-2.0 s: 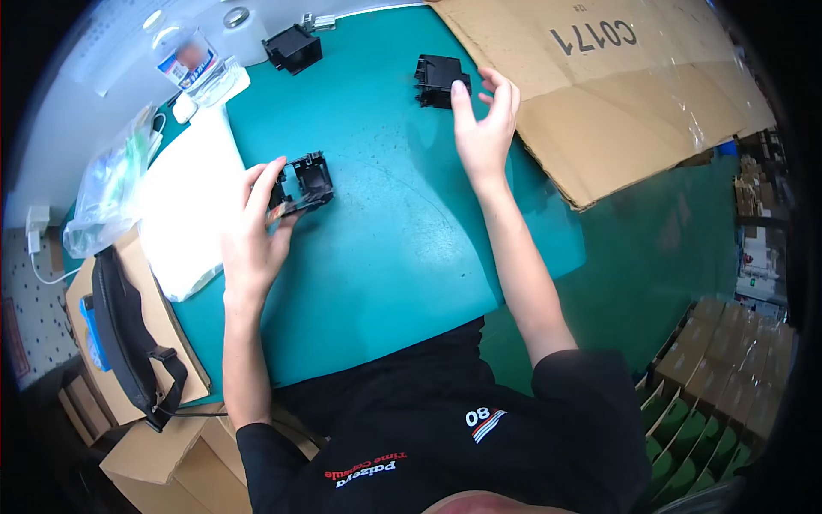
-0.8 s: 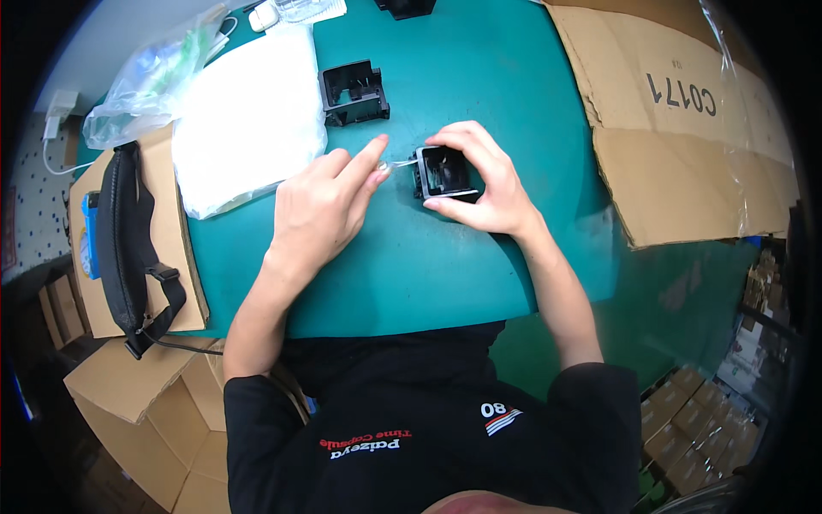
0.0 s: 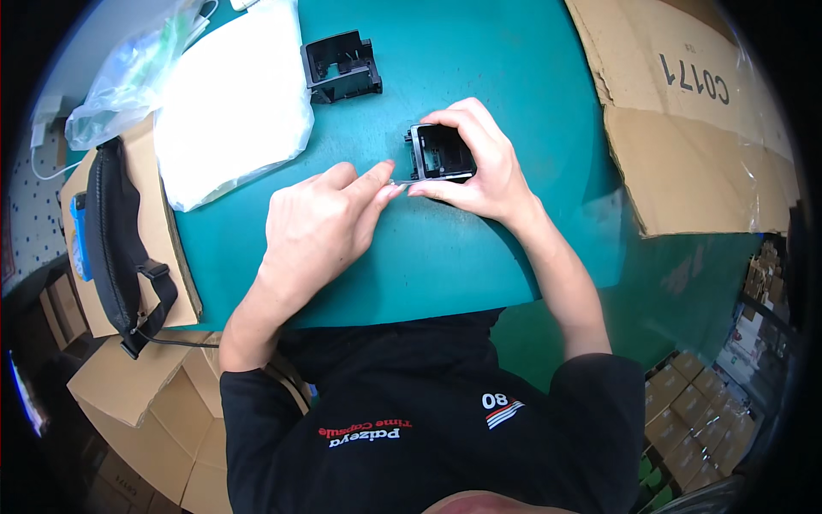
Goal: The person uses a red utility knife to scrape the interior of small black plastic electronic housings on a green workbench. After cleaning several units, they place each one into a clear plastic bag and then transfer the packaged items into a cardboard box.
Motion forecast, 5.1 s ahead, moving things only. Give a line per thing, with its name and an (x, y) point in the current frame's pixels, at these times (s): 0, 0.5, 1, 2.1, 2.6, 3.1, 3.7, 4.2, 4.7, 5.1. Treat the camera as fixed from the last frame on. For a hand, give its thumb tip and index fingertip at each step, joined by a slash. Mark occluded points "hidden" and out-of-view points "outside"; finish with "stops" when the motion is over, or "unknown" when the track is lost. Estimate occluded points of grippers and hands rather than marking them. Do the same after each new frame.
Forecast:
red utility knife: (394, 184) (398, 184) (401, 179) (386, 120) (398, 135) (414, 158) (417, 163) (417, 169) (416, 177) (415, 188)
black plastic housing: (442, 153) (442, 153) (440, 152) (443, 153) (447, 175) (447, 193) (445, 198) (445, 202) (457, 179) (451, 182)
left hand: (391, 193)/(387, 169) (390, 192)/(383, 178) (396, 187)/(386, 175) (373, 123)/(362, 117) (387, 146)/(392, 139) (397, 168)/(409, 153) (398, 172)/(411, 156) (398, 184)/(406, 167) (394, 187)/(395, 165) (395, 198)/(389, 190)
right hand: (410, 189)/(427, 123) (411, 191)/(428, 125) (412, 189)/(429, 124) (412, 189)/(439, 124) (443, 202)/(435, 130) (484, 209)/(435, 133) (483, 220)/(429, 139) (478, 229)/(429, 146) (486, 247)/(463, 130) (444, 255)/(457, 151)

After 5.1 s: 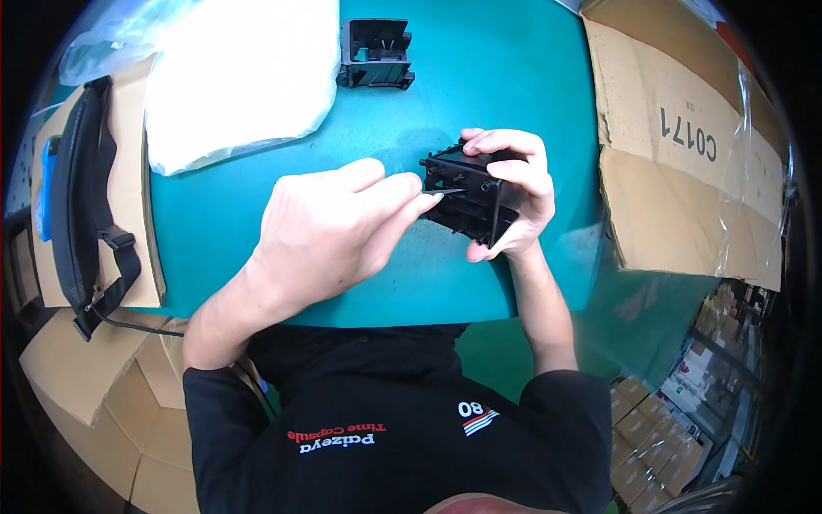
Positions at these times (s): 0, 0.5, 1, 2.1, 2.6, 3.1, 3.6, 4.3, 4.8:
red utility knife: (434, 193) (432, 199) (425, 186) (438, 191) (431, 194) (401, 210) (392, 223) (387, 231) (381, 224)
black plastic housing: (470, 194) (468, 196) (466, 190) (468, 172) (460, 181) (465, 177) (472, 205) (458, 210) (455, 208)
left hand: (411, 200)/(408, 190) (413, 211)/(410, 196) (398, 193)/(403, 168) (419, 198)/(429, 166) (418, 201)/(420, 170) (435, 219)/(446, 145) (407, 226)/(430, 182) (392, 227)/(426, 195) (398, 223)/(425, 185)
right hand: (448, 264)/(484, 165) (436, 259)/(466, 171) (435, 245)/(477, 158) (519, 136)/(441, 131) (505, 145)/(430, 142) (426, 206)/(489, 111) (444, 237)/(505, 161) (436, 235)/(485, 167) (434, 230)/(476, 167)

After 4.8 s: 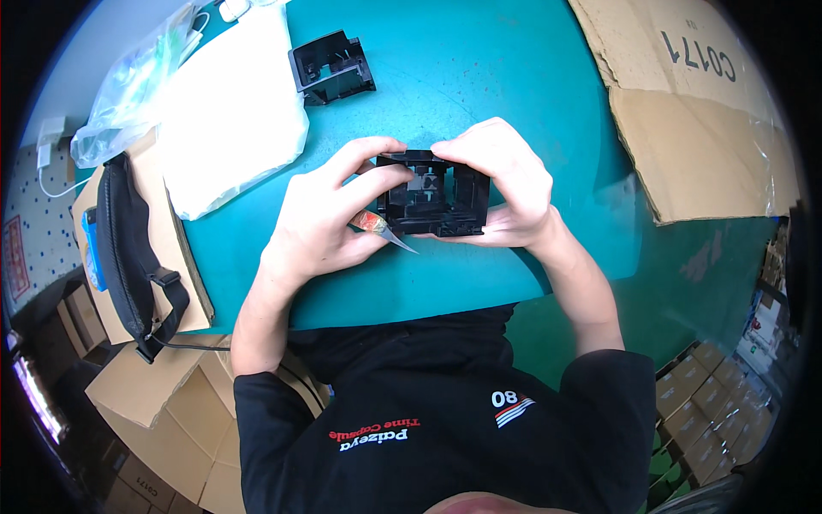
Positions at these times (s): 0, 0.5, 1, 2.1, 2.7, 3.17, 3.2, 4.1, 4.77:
red utility knife: (375, 224) (362, 228) (376, 227) (384, 117) (359, 153) (393, 211) (393, 217) (391, 177) (400, 168)
black plastic housing: (433, 194) (432, 194) (429, 188) (361, 75) (340, 67) stops
black plastic housing: hidden hidden outside outside (418, 112) (442, 146) (441, 146) (427, 145) (426, 142)
left hand: (395, 220)/(406, 178) (389, 223)/(397, 186) (393, 221)/(399, 178) (366, 111)/(363, 83) (357, 128)/(346, 127) (405, 201)/(413, 167) (404, 203)/(413, 169) (389, 185)/(379, 171) (384, 173)/(374, 165)
right hand: (426, 220)/(434, 149) (423, 222)/(439, 147) (425, 216)/(441, 142) outside (449, 121)/(460, 107) (436, 173)/(417, 103) (436, 174)/(416, 104) (408, 185)/(420, 117) (408, 186)/(417, 120)

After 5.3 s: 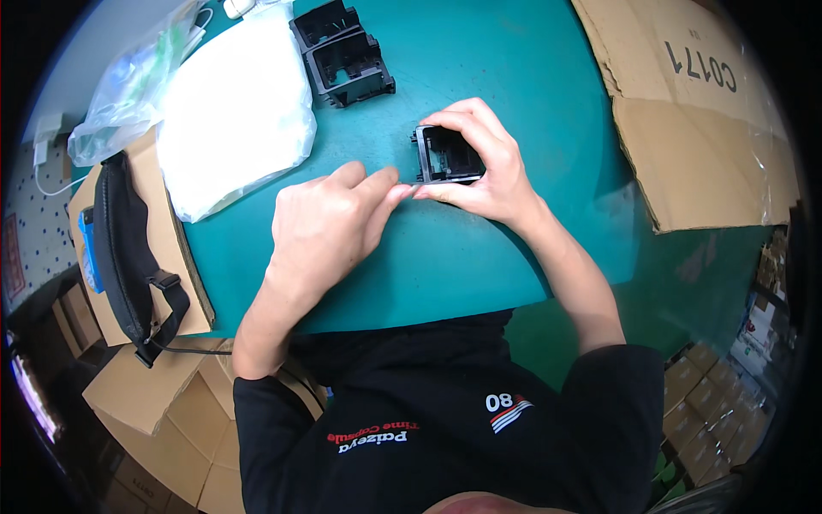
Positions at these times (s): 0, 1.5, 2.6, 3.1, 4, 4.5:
red utility knife: (408, 186) (396, 130) (419, 160) (421, 164) (415, 179) (414, 189)
black plastic housing: (450, 154) (448, 153) (447, 192) (449, 199) (460, 176) (447, 184)
left hand: (403, 192)/(385, 188) (382, 134)/(372, 129) (408, 173)/(414, 157) (403, 176)/(413, 157) (393, 190)/(391, 178) (403, 202)/(396, 192)
right hand: (415, 194)/(427, 125) (413, 194)/(443, 124) (459, 214)/(439, 137) (467, 225)/(438, 140) (462, 241)/(481, 128) (431, 247)/(454, 156)

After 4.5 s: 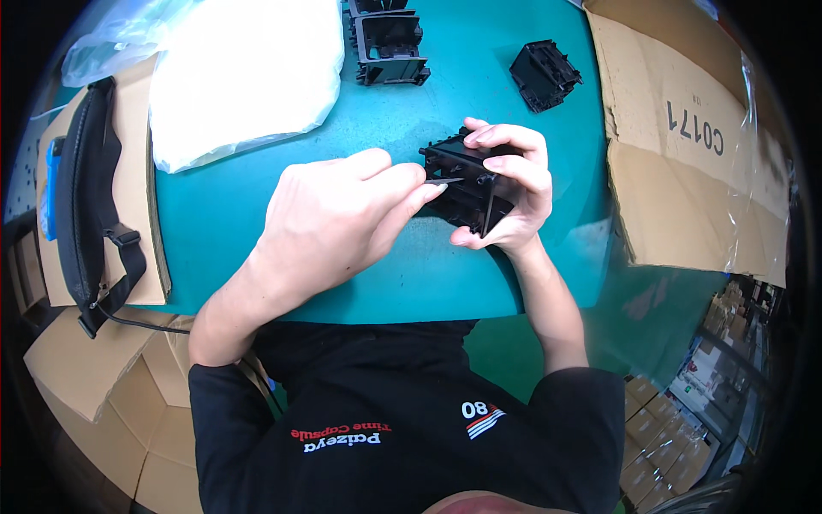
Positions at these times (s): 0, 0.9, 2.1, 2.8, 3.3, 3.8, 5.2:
red utility knife: (433, 182) (430, 175) (437, 191) (435, 186) (371, 197) (400, 233) (316, 164)
black plastic housing: (466, 184) (471, 177) (472, 177) (489, 168) (470, 181) (477, 204) (469, 135)
left hand: (418, 193)/(413, 181) (393, 189)/(396, 172) (430, 196)/(430, 167) (432, 194)/(433, 162) (435, 223)/(444, 128) (412, 232)/(445, 194) (373, 152)/(368, 151)
right hand: (433, 245)/(483, 159) (427, 221)/(468, 160) (530, 145)/(444, 131) (540, 155)/(469, 112) (436, 216)/(526, 120) (451, 230)/(500, 148) (446, 168)/(493, 107)

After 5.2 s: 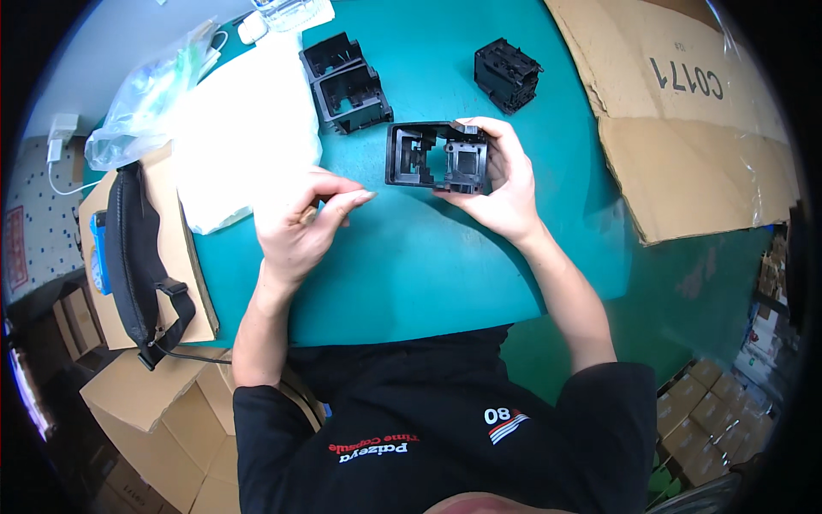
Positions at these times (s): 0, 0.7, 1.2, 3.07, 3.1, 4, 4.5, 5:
red utility knife: (312, 213) (359, 161) (361, 185) (403, 205) (403, 208) (402, 215) (411, 200) (410, 209)
black plastic housing: (438, 158) (376, 131) (346, 108) stops
black plastic housing: (507, 75) (507, 75) (463, 111) (448, 175) stops
left hand: (357, 194)/(352, 194) (370, 161)/(358, 107) (369, 163)/(356, 166) (401, 214)/(390, 197) (401, 215)/(389, 199) (396, 221)/(388, 202) (405, 208)/(391, 200) (402, 213)/(395, 199)
right hand: (430, 192)/(458, 124) (505, 82)/(543, 54) (467, 147)/(492, 113) (421, 215)/(432, 151) stops

